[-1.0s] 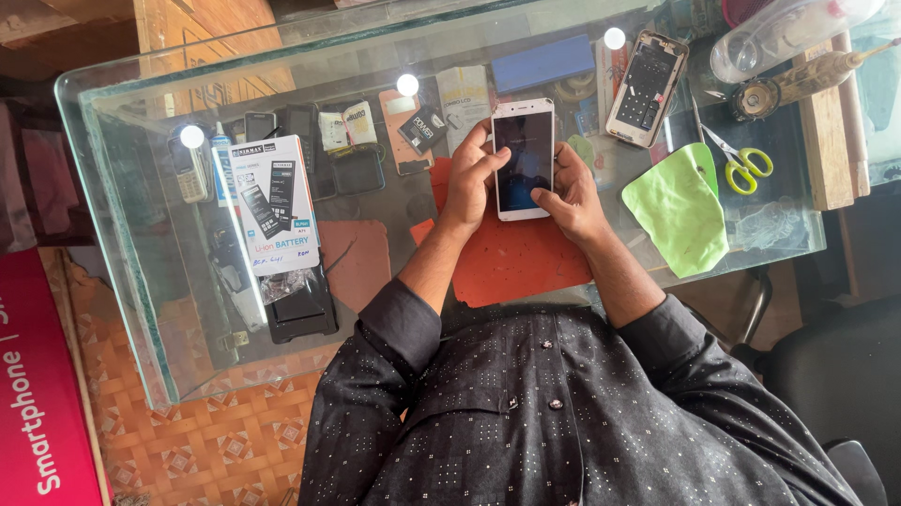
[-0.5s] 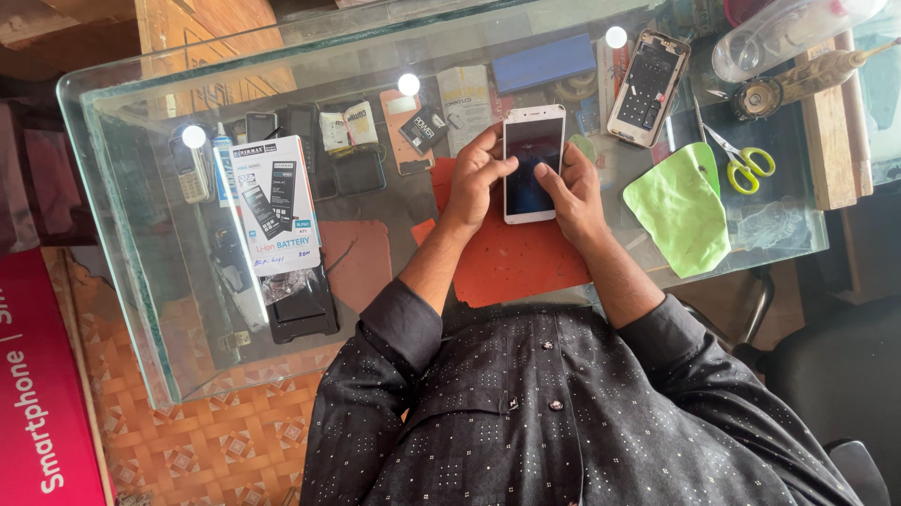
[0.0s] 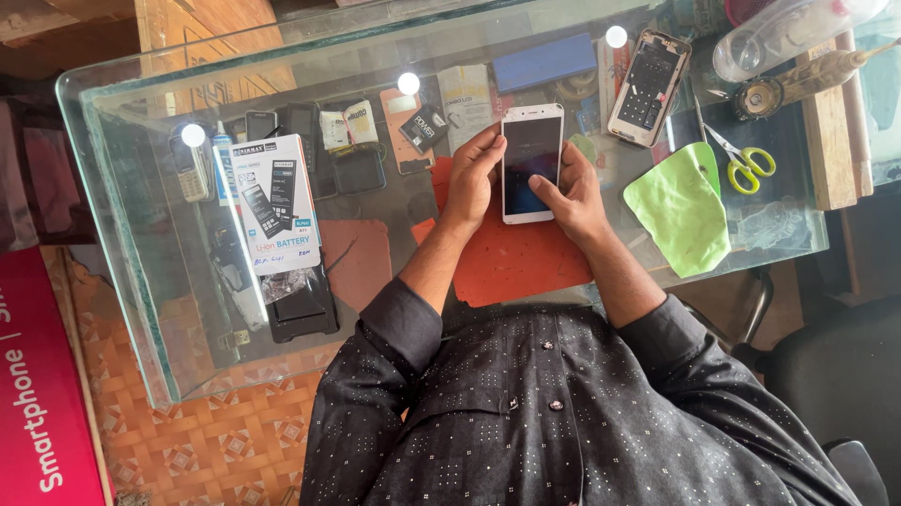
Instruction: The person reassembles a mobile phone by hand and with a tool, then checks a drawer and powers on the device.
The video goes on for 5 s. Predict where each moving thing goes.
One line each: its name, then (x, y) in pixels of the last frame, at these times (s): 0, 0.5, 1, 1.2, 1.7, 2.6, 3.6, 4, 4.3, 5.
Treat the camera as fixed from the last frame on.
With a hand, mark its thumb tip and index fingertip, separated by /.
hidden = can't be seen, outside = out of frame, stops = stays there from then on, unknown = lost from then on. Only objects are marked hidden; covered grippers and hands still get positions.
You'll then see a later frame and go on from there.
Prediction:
white smartphone: (532, 163) (528, 163) (527, 164) (525, 162) (525, 163) (524, 164) (501, 181) stops
left hand: (500, 141)/(518, 119) (495, 140)/(513, 119) (495, 139)/(513, 119) (493, 137)/(511, 119) (491, 137)/(509, 118) (490, 139)/(509, 120) (514, 142)/(497, 137) (511, 144)/(486, 144) stops
right hand: (532, 180)/(535, 148) (533, 197)/(533, 147) (540, 200)/(535, 150) (547, 211)/(533, 153) (540, 207)/(534, 151) (535, 203)/(534, 147) (539, 173)/(537, 180) (525, 172)/(523, 181) (525, 173)/(527, 183) (527, 169)/(530, 179)

